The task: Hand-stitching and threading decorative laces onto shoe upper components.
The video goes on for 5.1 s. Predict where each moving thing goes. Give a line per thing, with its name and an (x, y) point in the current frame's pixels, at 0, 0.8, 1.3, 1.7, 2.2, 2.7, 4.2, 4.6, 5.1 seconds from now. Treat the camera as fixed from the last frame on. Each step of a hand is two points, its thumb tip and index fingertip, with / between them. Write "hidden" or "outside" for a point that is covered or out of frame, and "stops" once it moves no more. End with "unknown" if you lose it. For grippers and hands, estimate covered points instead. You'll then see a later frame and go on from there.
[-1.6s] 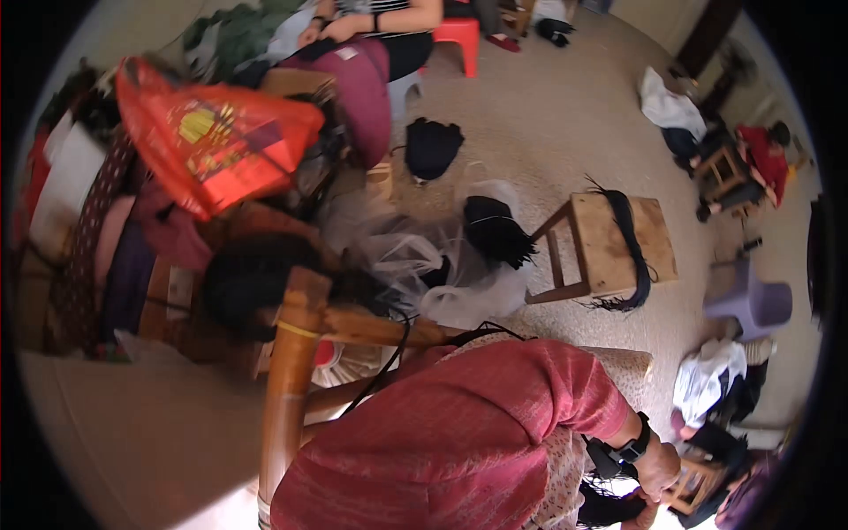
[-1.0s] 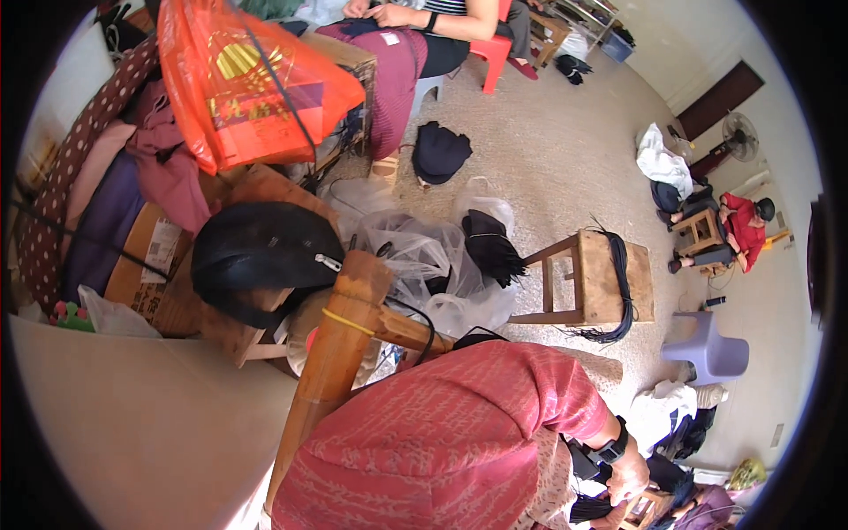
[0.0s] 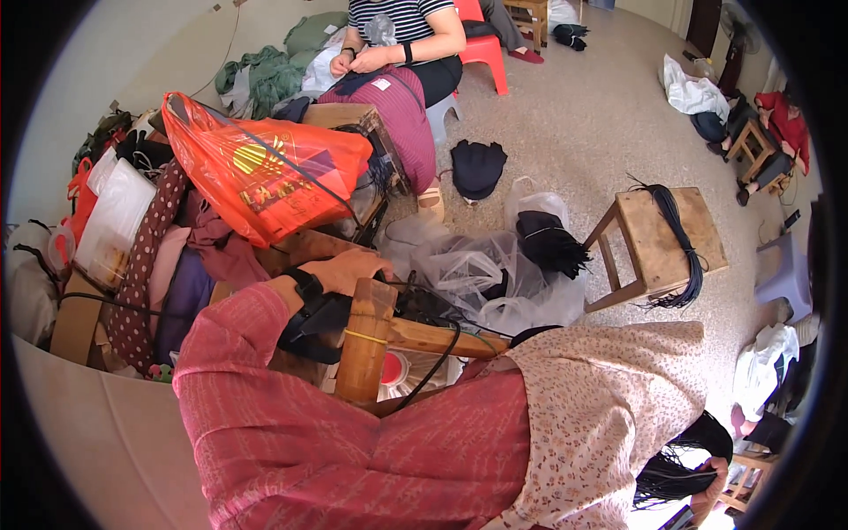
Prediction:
thick bundle of black laces: (689, 464) (670, 487) (661, 497) (686, 482) (732, 444) (694, 431) (657, 451) (649, 442) (653, 441)
left hand: (375, 298)/(383, 277) (398, 257)/(381, 245) (366, 276)/(369, 271) (417, 218)/(419, 213) (671, 376)/(668, 377) (706, 432)/(687, 449) (688, 428)/(687, 431) (691, 414)/(689, 417) (687, 425)/(686, 428)
right hand: (719, 458)/(717, 462) (696, 485)/(691, 489) (685, 499)/(678, 501) (688, 489)/(697, 486) (716, 450)/(722, 453) (662, 446)/(676, 453) outside outside (659, 495)/(663, 488)

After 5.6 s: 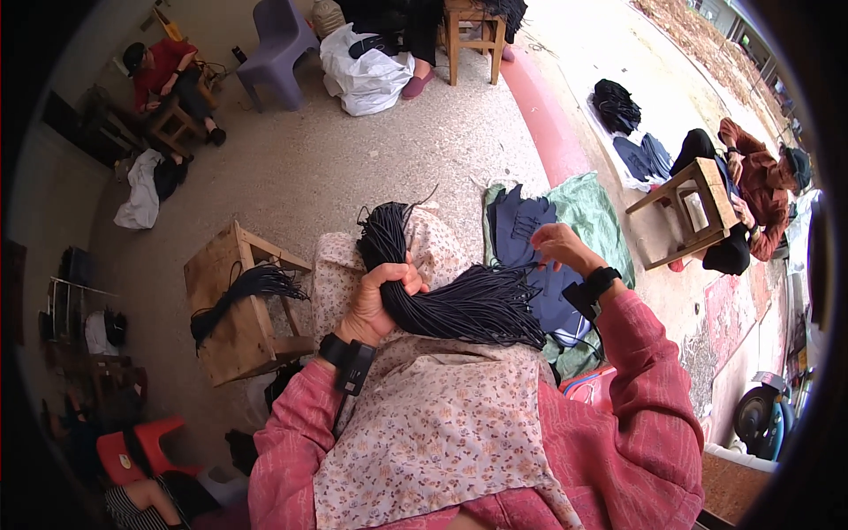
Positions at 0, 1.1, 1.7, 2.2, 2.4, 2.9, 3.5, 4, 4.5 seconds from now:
thick bundle of black laces: (421, 305) (384, 302) (397, 300) (410, 300) (414, 307) (429, 312) (435, 298) (417, 277) (403, 288)
single black lace: hidden (458, 216) (653, 84) (667, 174) (665, 239) (668, 244) (672, 251) (389, 258) (545, 115)
left hand: (404, 268)/(410, 259) (415, 269)/(420, 256) (407, 269)/(411, 279) (410, 267)/(409, 276) (406, 271)/(405, 277) (406, 263)/(405, 269) (416, 254)/(420, 260) (417, 255)/(424, 259) (423, 253)/(427, 256)
right hand: (539, 250)/(528, 248) (514, 233)/(510, 234) (695, 68)/(686, 69) (712, 102)/(719, 121) (786, 186)/(784, 188) unknown

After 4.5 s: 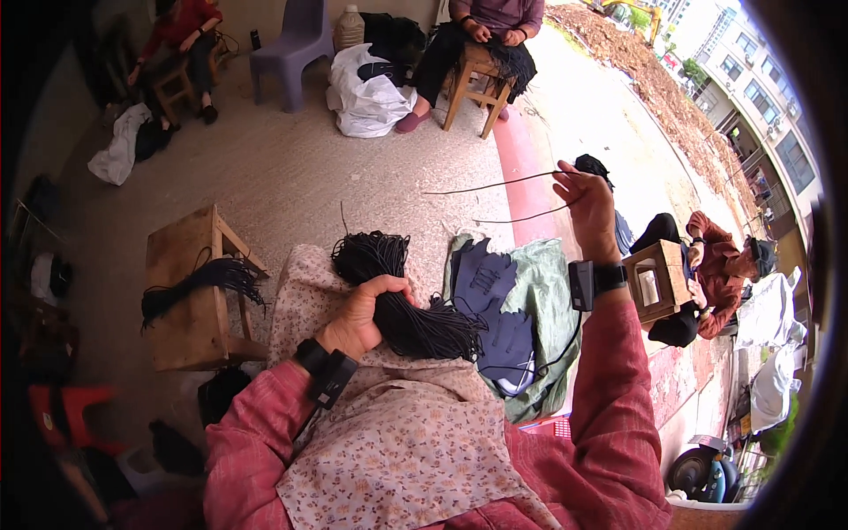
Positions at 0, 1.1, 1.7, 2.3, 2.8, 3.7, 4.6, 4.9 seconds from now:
thick bundle of black laces: (398, 307) (452, 312) (438, 289) (446, 297) stops
single black lace: (537, 179) (433, 271) (440, 278) (427, 311) (441, 272) (416, 267) (417, 273) (413, 287)
left hand: (404, 281)/(406, 285) (426, 311)/(437, 300) (437, 299)/(415, 317) (394, 346)/(388, 344) (440, 295)/(431, 303) (411, 323)/(411, 273) (422, 292)/(427, 293) (410, 289)/(417, 290)
right hand: (588, 175)/(572, 174) (430, 303)/(430, 293) (443, 293)/(432, 294) (474, 287)/(483, 285) (457, 280)/(461, 279) (425, 263)/(415, 278) (449, 241)/(432, 231) (418, 292)/(404, 289)

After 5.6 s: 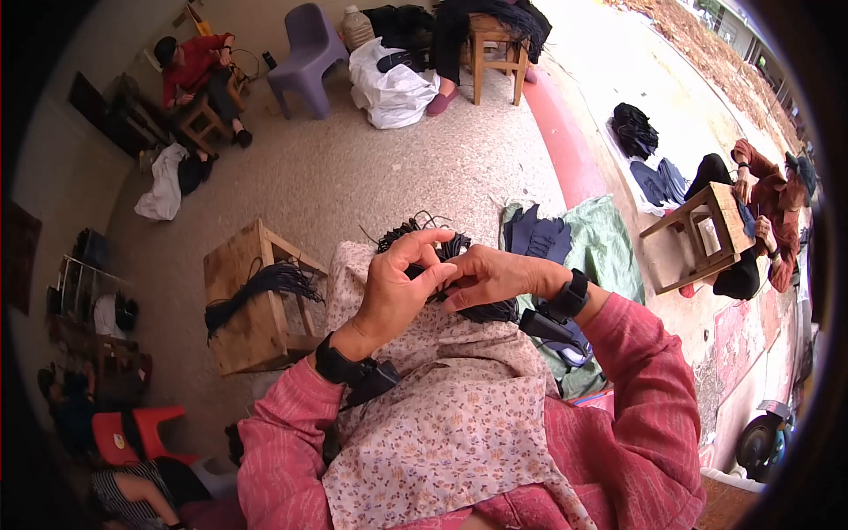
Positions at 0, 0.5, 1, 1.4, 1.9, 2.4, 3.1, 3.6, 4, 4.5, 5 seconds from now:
single black lace: (444, 278) (447, 295) (449, 276) (449, 269) (459, 277) (458, 271) (438, 255) (425, 271) (421, 271) (427, 271) (428, 268)
left hand: (448, 271)/(448, 239) (438, 280)/(448, 269) (452, 280)/(461, 276) (444, 282)/(431, 280) (457, 296)/(448, 302) (449, 311)/(423, 312) (441, 265)/(433, 275) (411, 263)/(411, 292) (419, 262)/(414, 278) (431, 288)/(426, 259) (434, 283)/(430, 262)
right hand: (446, 291)/(440, 295) (451, 294)/(448, 298) (471, 287)/(466, 280) (477, 272)/(466, 263) (467, 257)/(474, 269) (480, 254)/(496, 266) (448, 268)/(445, 266) (439, 276)/(437, 275) (428, 286)/(430, 290) (428, 265)/(434, 282) (434, 266)/(438, 279)

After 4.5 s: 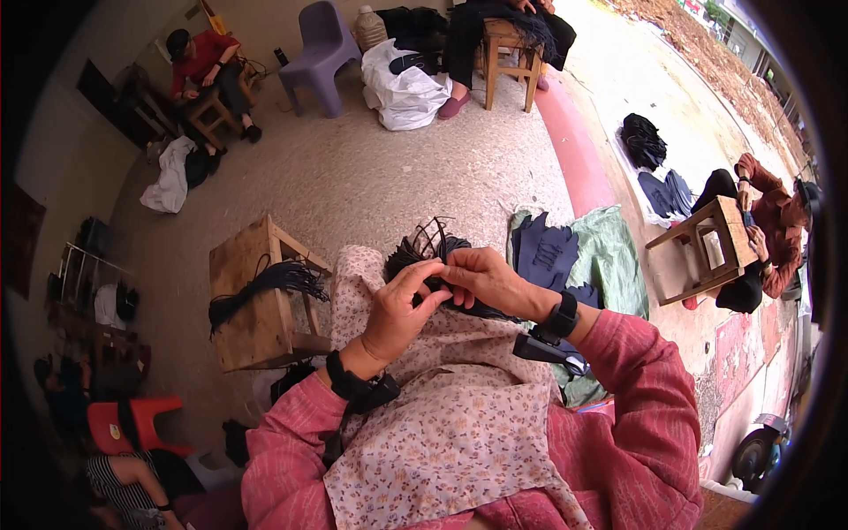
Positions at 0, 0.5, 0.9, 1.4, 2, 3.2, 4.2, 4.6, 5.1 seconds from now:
thick bundle of black laces: (440, 268) (440, 268) (440, 268) (440, 268) (440, 268) (444, 281) (436, 57) (341, 69) (238, 167)
left hand: (443, 292)/(440, 264) (446, 288)/(443, 267) (443, 289)/(440, 275) (436, 295)/(443, 281) (442, 285)/(442, 289) (425, 277)/(414, 272) (380, 164)/(385, 153) (373, 93)/(388, 82) (228, 214)/(228, 209)
right hand: (441, 269)/(446, 287) (447, 271)/(450, 284) (439, 260)/(448, 273) (436, 261)/(442, 272) (454, 290)/(457, 271) (475, 304)/(479, 299) (432, 62)/(440, 69) (342, 73)/(344, 75) (253, 168)/(245, 146)

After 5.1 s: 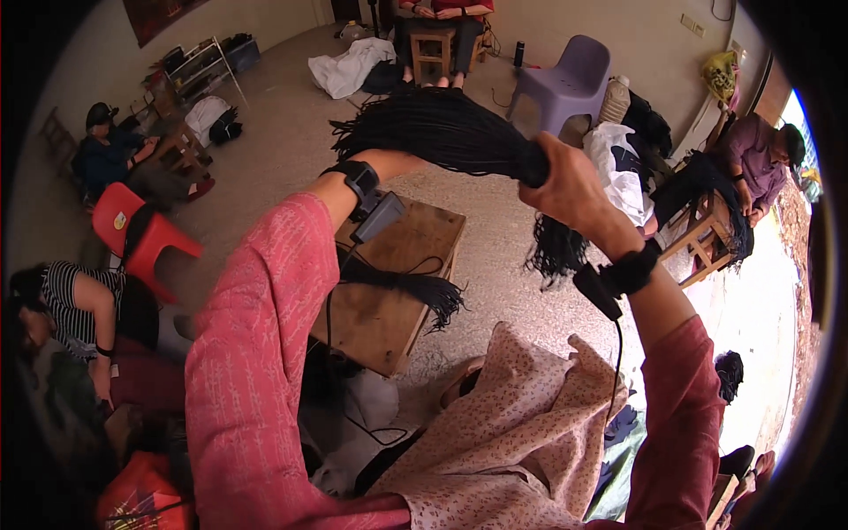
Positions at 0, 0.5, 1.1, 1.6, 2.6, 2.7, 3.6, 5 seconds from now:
thick bundle of black laces: (484, 146) (404, 227) (415, 230) (416, 233) (423, 235) stops
thin bundle of dark laces: (398, 282) (398, 282) (372, 302) (381, 307) (392, 338) (412, 347) (508, 388) hidden
single dark lace: hidden hidden hidden hidden (458, 346) (481, 337) (651, 528) (567, 505)
left hand: (428, 173)/(424, 163) (341, 257)/(338, 261) (402, 314)/(412, 292) (404, 318)/(415, 307) (406, 327)/(410, 314) (396, 322)/(400, 308) (423, 312)/(429, 301) (542, 414)/(542, 406)
right hand: (527, 184)/(535, 152) (428, 253)/(418, 213) (452, 259)/(450, 218) (444, 248)/(466, 230) (476, 349)/(474, 355) (503, 343)/(499, 352) outside/(646, 524) (557, 489)/(552, 498)

